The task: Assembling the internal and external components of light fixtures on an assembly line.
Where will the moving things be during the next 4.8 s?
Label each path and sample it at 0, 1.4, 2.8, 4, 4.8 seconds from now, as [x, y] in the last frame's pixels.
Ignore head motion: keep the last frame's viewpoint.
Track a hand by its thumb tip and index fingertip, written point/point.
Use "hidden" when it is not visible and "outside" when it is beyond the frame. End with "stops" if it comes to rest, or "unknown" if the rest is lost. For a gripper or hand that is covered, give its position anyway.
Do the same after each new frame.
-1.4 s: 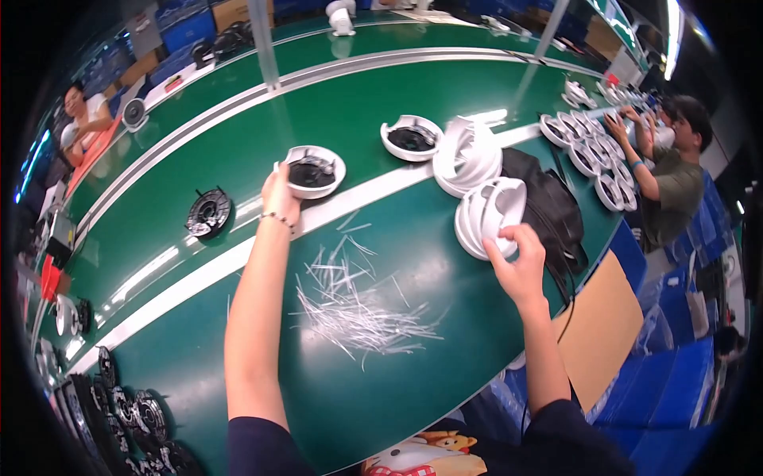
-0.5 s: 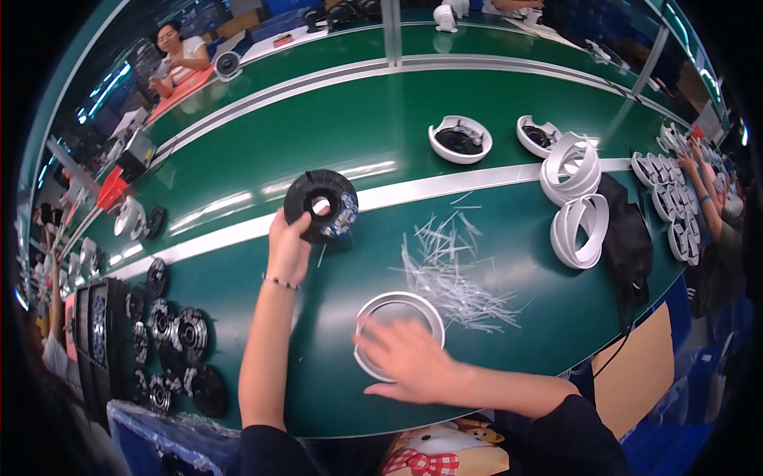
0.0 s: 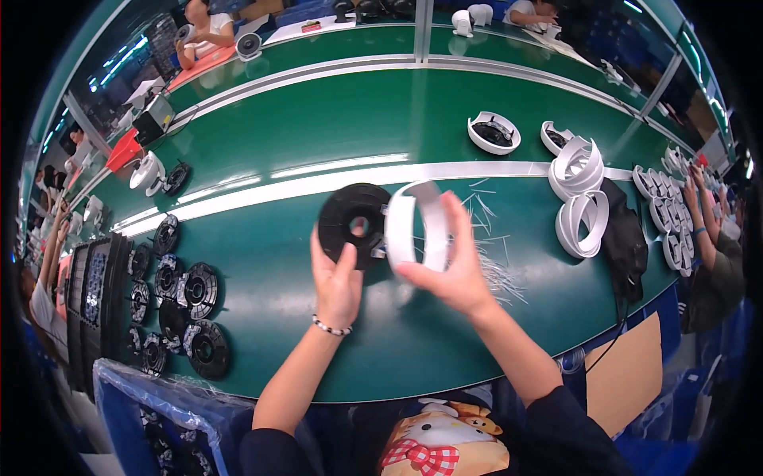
white plastic housing ring: [417, 228] [337, 260] [541, 130] stops
black disc with circuit board: [356, 225] [338, 263] [540, 131] stops
white plastic housing ring: [585, 223] [585, 223] [431, 322] [406, 241] [395, 261]
black disc with circuit board: [198, 289] [198, 289] [201, 290] [397, 246] [395, 256]
left hand: [353, 243]/[331, 210] [321, 284]/[329, 210] [196, 309]/[189, 269] [399, 273]/[377, 244] [345, 244]/[384, 233]
right hand: [398, 269]/[449, 198] [317, 317]/[387, 220] [432, 375]/[437, 370] [386, 274]/[436, 201] [389, 312]/[416, 216]

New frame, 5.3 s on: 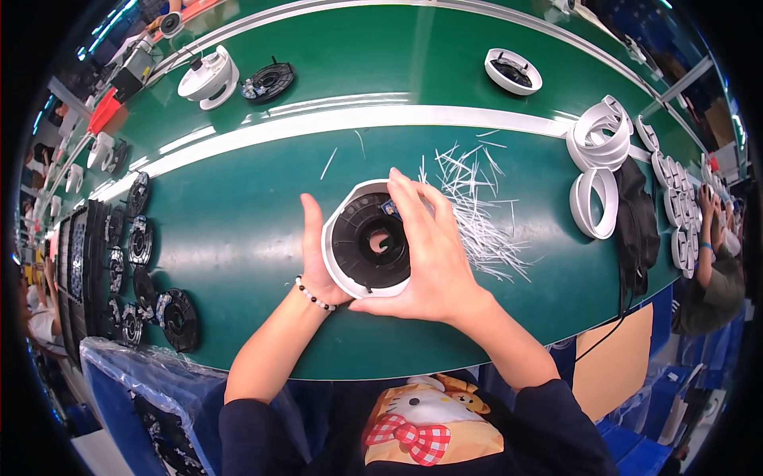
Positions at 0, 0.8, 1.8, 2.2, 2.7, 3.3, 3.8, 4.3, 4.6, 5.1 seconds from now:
white plastic housing ring: [372, 239] [490, 186] [547, 174] [461, 191] [376, 226] [369, 238] [346, 251] [348, 250] [380, 264] [376, 277]
black disc with circuit board: [376, 240] [483, 192] [550, 170] [456, 186] [374, 223] [363, 238] [345, 252] [344, 253] [374, 259] [373, 272]
left hand: [298, 195]/[387, 195] [426, 144]/[463, 155] [503, 128]/[518, 150] [394, 173]/[403, 133] [304, 210]/[323, 170] [320, 211]/[342, 186] [283, 212]/[357, 198] [323, 236]/[363, 204] [359, 260]/[368, 215] [386, 284]/[348, 255]
right hand: [366, 297]/[403, 176] [431, 244]/[530, 158] [546, 209]/[551, 197] [504, 223]/[523, 168] [428, 218]/[416, 239] [399, 275]/[448, 166] [348, 304]/[372, 178] [345, 302]/[373, 180] [391, 228]/[409, 203] [364, 272]/[419, 250]

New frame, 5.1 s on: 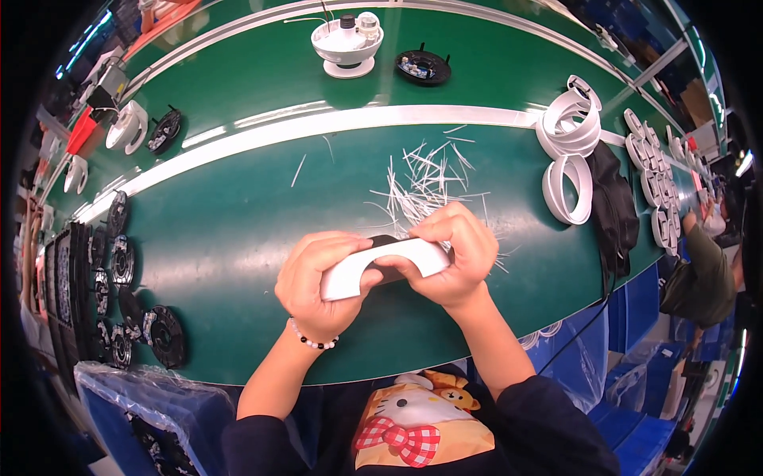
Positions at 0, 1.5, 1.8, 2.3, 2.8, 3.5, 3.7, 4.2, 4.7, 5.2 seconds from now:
white plastic housing ring: [385, 262] [456, 320] [409, 301] [412, 304] [354, 132] [463, 64] stops
black disc with circuit board: [384, 256] [437, 288] [386, 275] [401, 279] [353, 130] [463, 63] stops
black disc with circuit board: [423, 67] [423, 67] [423, 67] [423, 67] [501, 67] [530, 61] [507, 46] [319, 275] [346, 297] [347, 271]
black disc with circuit board: [165, 131] [165, 131] [165, 131] [165, 131] [165, 131] [249, 96] [260, 102] [185, 212] [173, 230] [173, 230]
left hand: [392, 270]/[355, 245] [324, 389]/[304, 294] [352, 382]/[320, 303] [384, 351]/[349, 299] [330, 105]/[325, 115] [298, 78]/[264, 63] [275, 118]/[254, 103] [220, 219]/[159, 200] unknown
right hand: [370, 261]/[421, 236] [445, 227]/[390, 255] [414, 227]/[381, 253] [421, 236]/[397, 238] [509, 91]/[505, 82] [526, 76]/[521, 68] [514, 70]/[516, 57] [384, 297]/[369, 283] [381, 318]/[378, 309] [362, 309]/[364, 286]

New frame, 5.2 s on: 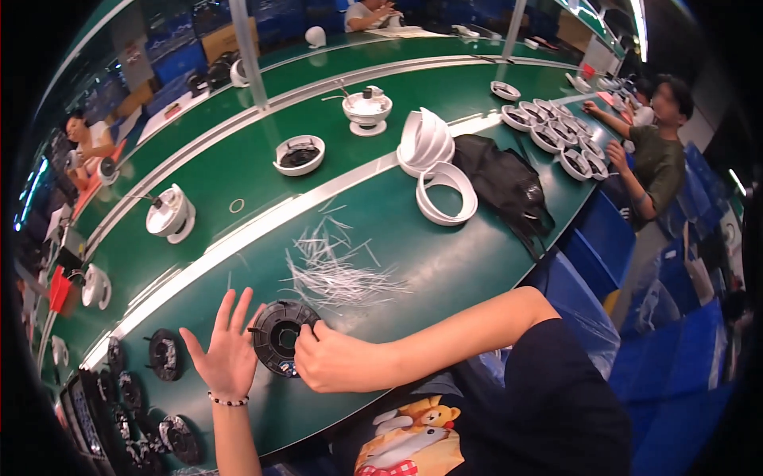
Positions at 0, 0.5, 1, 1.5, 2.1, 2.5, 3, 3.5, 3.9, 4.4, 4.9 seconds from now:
black disc with circuit board: [287, 338] [266, 356] [272, 346] [225, 336] [231, 330] [251, 327] [258, 340] [263, 340] [252, 289] [311, 163] [311, 163]
white plastic housing ring: [447, 194] [447, 194] [448, 193] [312, 358] [305, 314] [261, 320] [251, 341] [258, 338] [250, 287] [311, 163] [311, 163]
white plastic housing ring: hidden hidden hidden [450, 201] [450, 201] [450, 201] [450, 201] [450, 201] [450, 201] [449, 197] [305, 364]
left hand: [180, 326]/[235, 290] [218, 328]/[267, 306] [227, 331]/[276, 307] [187, 331]/[222, 296] [200, 335]/[218, 309] [222, 345]/[243, 309] [206, 327]/[243, 304] [219, 334]/[247, 312] [218, 290]/[240, 276] [202, 221]/[183, 219] [175, 348]/[159, 347]
right hand: [319, 366]/[313, 348] [312, 360]/[286, 347] [440, 204]/[443, 202] [325, 398]/[324, 390] [300, 358]/[290, 268] [264, 365]/[261, 272] [269, 380]/[230, 297] [263, 375]/[250, 290] [300, 330]/[289, 257] [446, 219]/[450, 210] [337, 407]/[324, 395]

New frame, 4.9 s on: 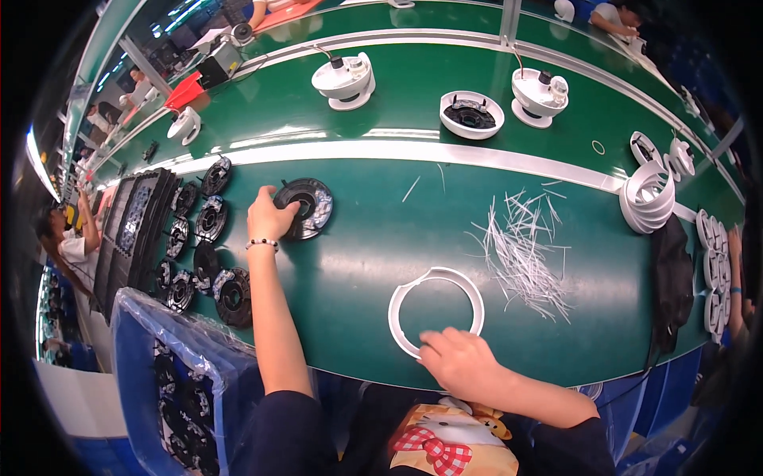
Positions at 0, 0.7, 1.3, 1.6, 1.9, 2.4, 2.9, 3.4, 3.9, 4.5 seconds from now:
black disc with circuit board: [303, 208] [429, 240] [433, 261] [435, 266] [430, 259] [400, 174] [357, 109] [363, 111] stops
white plastic housing ring: [436, 314] [441, 236] [433, 263] [433, 265] [430, 257] [405, 172] [358, 107] [363, 112] stops
white plastic housing ring: [647, 196] [647, 196] [647, 196] [647, 196] [647, 196] [647, 196] [651, 187] [617, 166] [405, 324] [401, 312]
black disc with circuit board: [234, 297] [234, 297] [234, 297] [234, 297] [234, 297] [234, 297] [234, 297] [234, 297] [218, 298] [367, 181]
left hand: [293, 205]/[273, 193] [395, 229]/[416, 212] [383, 228]/[432, 222] [367, 216]/[442, 226] [402, 235]/[441, 219] [354, 162]/[374, 154] [312, 103]/[313, 106] [219, 172]/[218, 154] [224, 296]/[229, 267] [359, 173]/[362, 156]
right hand: [431, 372]/[431, 355] [414, 281]/[489, 199] [421, 317]/[453, 224] [432, 319]/[452, 217] [422, 305]/[458, 214] [462, 303]/[526, 235] [624, 215]/[626, 195] [615, 200]/[618, 196] [436, 368]/[426, 361] [373, 341]/[410, 265]

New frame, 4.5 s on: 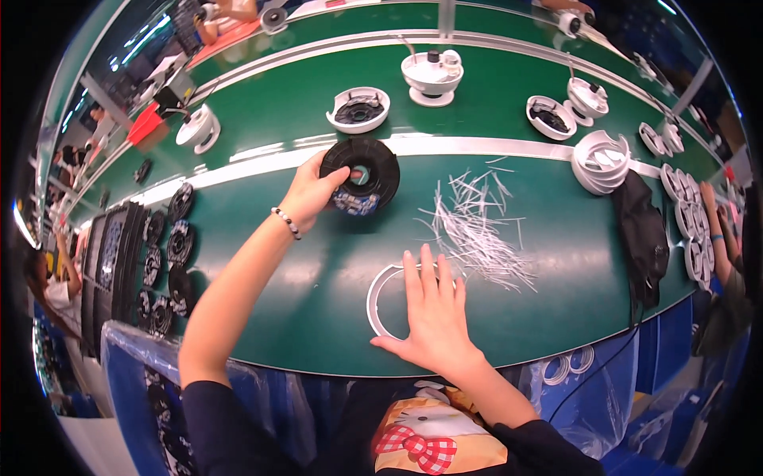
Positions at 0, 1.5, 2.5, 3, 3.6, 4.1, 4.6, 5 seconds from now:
white plastic housing ring: [409, 303] [371, 240] [383, 236] [390, 235] [380, 243] [384, 237] [379, 238] [381, 246]
black disc with circuit board: [359, 176] [362, 235] [370, 246] [380, 246] [373, 240] [376, 244] [376, 238] [382, 245]
left hand: [348, 171]/[348, 155] [330, 210]/[374, 203] [337, 222]/[374, 215] [348, 222]/[385, 216] [339, 217]/[377, 208] [342, 215]/[384, 210] [334, 222]/[390, 209] [326, 217]/[387, 217]
right hand: [382, 339]/[412, 255] [359, 290]/[388, 198] [401, 288]/[394, 189] [397, 292]/[409, 182] [375, 298]/[381, 208] [391, 296]/[397, 191] [374, 298]/[396, 198] [379, 296]/[396, 196]

